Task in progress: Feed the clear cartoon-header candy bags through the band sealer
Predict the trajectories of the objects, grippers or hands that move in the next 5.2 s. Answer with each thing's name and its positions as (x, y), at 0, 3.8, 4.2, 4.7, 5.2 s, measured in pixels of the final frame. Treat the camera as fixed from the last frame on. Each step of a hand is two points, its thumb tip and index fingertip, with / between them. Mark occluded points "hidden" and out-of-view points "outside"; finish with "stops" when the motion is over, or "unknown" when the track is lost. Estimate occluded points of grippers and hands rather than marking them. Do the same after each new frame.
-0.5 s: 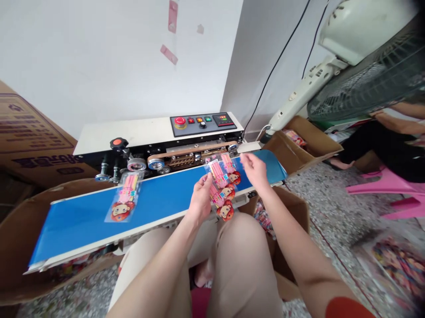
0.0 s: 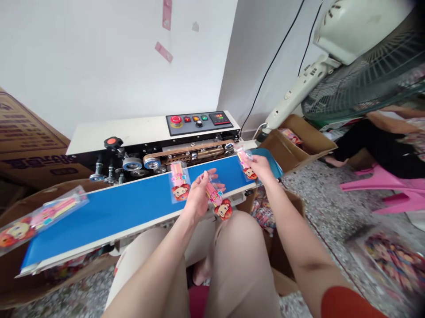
bunch of clear cartoon candy bags: hidden (274, 209) (298, 197) (235, 186) (217, 183)
left hand: (209, 171)/(215, 171) (229, 195)/(228, 193) (273, 214)/(257, 183) (238, 200)/(231, 187) (223, 183)/(220, 175)

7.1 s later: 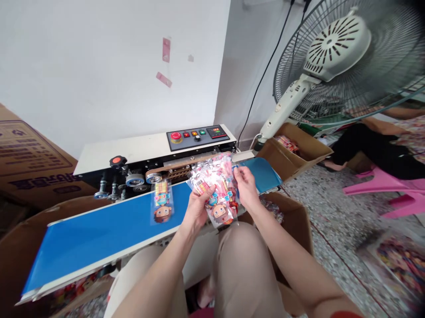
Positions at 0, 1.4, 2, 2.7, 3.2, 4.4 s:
clear cartoon candy bag: hidden hidden hidden (237, 173) (234, 176) (101, 222)
right hand: (235, 169)/(235, 174) (236, 169)/(237, 174) (231, 171)/(228, 173) (245, 169)/(243, 170) (236, 164)/(237, 165) (231, 171)/(229, 175)

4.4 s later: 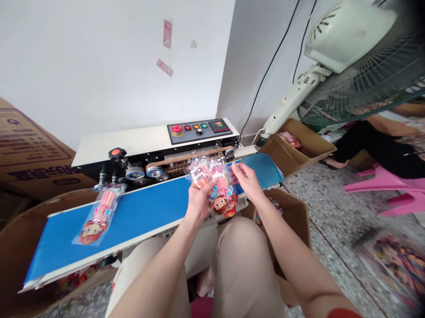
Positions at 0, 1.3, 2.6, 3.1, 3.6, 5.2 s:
clear cartoon candy bag: hidden (242, 168) (82, 223) hidden hidden hidden
clear cartoon candy bag: hidden hidden (226, 177) (232, 172) (181, 188) hidden
right hand: (232, 166)/(230, 170) (243, 153)/(243, 157) (232, 173)/(232, 178) (238, 159)/(240, 160) (231, 170)/(230, 175) (237, 160)/(241, 166)

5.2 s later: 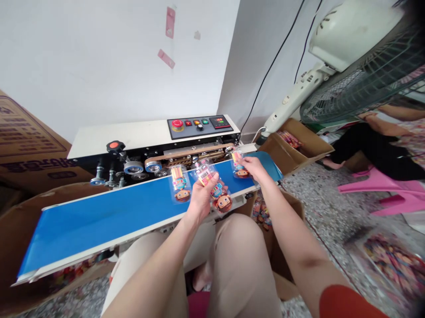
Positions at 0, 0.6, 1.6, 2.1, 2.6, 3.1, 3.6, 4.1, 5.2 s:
bunch of clear cartoon candy bags: (214, 186) (222, 184) (220, 183) (219, 182) (219, 180) (224, 179) (249, 169) (244, 163) (239, 165)
clear cartoon candy bag: (239, 164) (187, 181) (187, 181) hidden hidden hidden hidden hidden hidden
left hand: (218, 175)/(218, 179) (224, 179)/(222, 174) (222, 179)/(221, 177) (219, 177)/(220, 177) (218, 177)/(217, 176) (219, 178)/(218, 177) stops
right hand: (238, 158)/(241, 164) (228, 180)/(228, 181) (231, 173)/(232, 177) (231, 173)/(229, 174) (230, 176)/(228, 175) (219, 187)/(220, 176) (240, 174)/(246, 171) (238, 165)/(245, 162) (231, 164)/(235, 166)

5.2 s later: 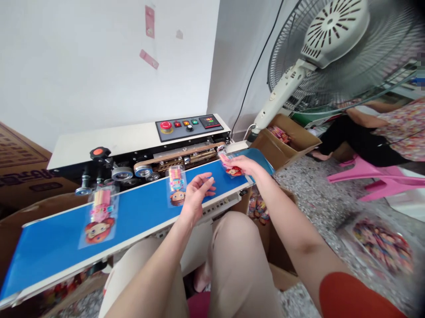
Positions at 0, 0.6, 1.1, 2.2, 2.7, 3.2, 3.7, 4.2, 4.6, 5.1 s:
bunch of clear cartoon candy bags: (230, 163) (188, 186) hidden hidden hidden hidden hidden hidden hidden hidden
bunch of clear cartoon candy bags: hidden hidden hidden (292, 216) (288, 215) (283, 213) (330, 209) hidden hidden hidden
open cardboard box of candy bags: (270, 228) (270, 228) (279, 220) (279, 244) stops
left hand: (214, 179)/(211, 176) (223, 184)/(220, 178) (230, 189)/(227, 183) (237, 200)/(236, 192) (238, 200)/(236, 192) (240, 202)/(237, 193) (268, 219)/(267, 206) (301, 222)/(293, 204) (288, 221)/(275, 197) (265, 223)/(254, 200)
right hand: (223, 163)/(228, 164) (265, 222)/(265, 222) (257, 259)/(259, 259) unknown

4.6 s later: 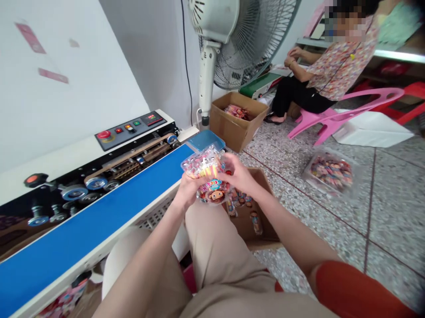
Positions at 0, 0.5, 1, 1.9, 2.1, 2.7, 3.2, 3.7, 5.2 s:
bunch of clear cartoon candy bags: (207, 174) hidden hidden hidden outside outside (10, 152) (2, 156) (10, 153)
clear cartoon candy bag: hidden hidden hidden (154, 150) (160, 150) (170, 156) (118, 186) (118, 186) hidden
clear cartoon candy bag: hidden hidden hidden (173, 147) (180, 146) (182, 146) (156, 163) (115, 191) hidden
left hand: (213, 178)/(208, 164) (195, 186)/(191, 173) (168, 172)/(165, 163) (156, 171)/(153, 163) (154, 171)/(152, 164) (150, 172)/(146, 163) (149, 171)/(144, 164) (152, 168)/(151, 163) (150, 167)/(150, 163)
right hand: (218, 174)/(223, 156) (206, 170)/(205, 174) (184, 159)/(189, 160) (170, 154)/(181, 148) (178, 150)/(189, 142) (179, 146)/(187, 141) (169, 146)/(175, 147) (164, 156)/(171, 159) (160, 159)/(166, 164)

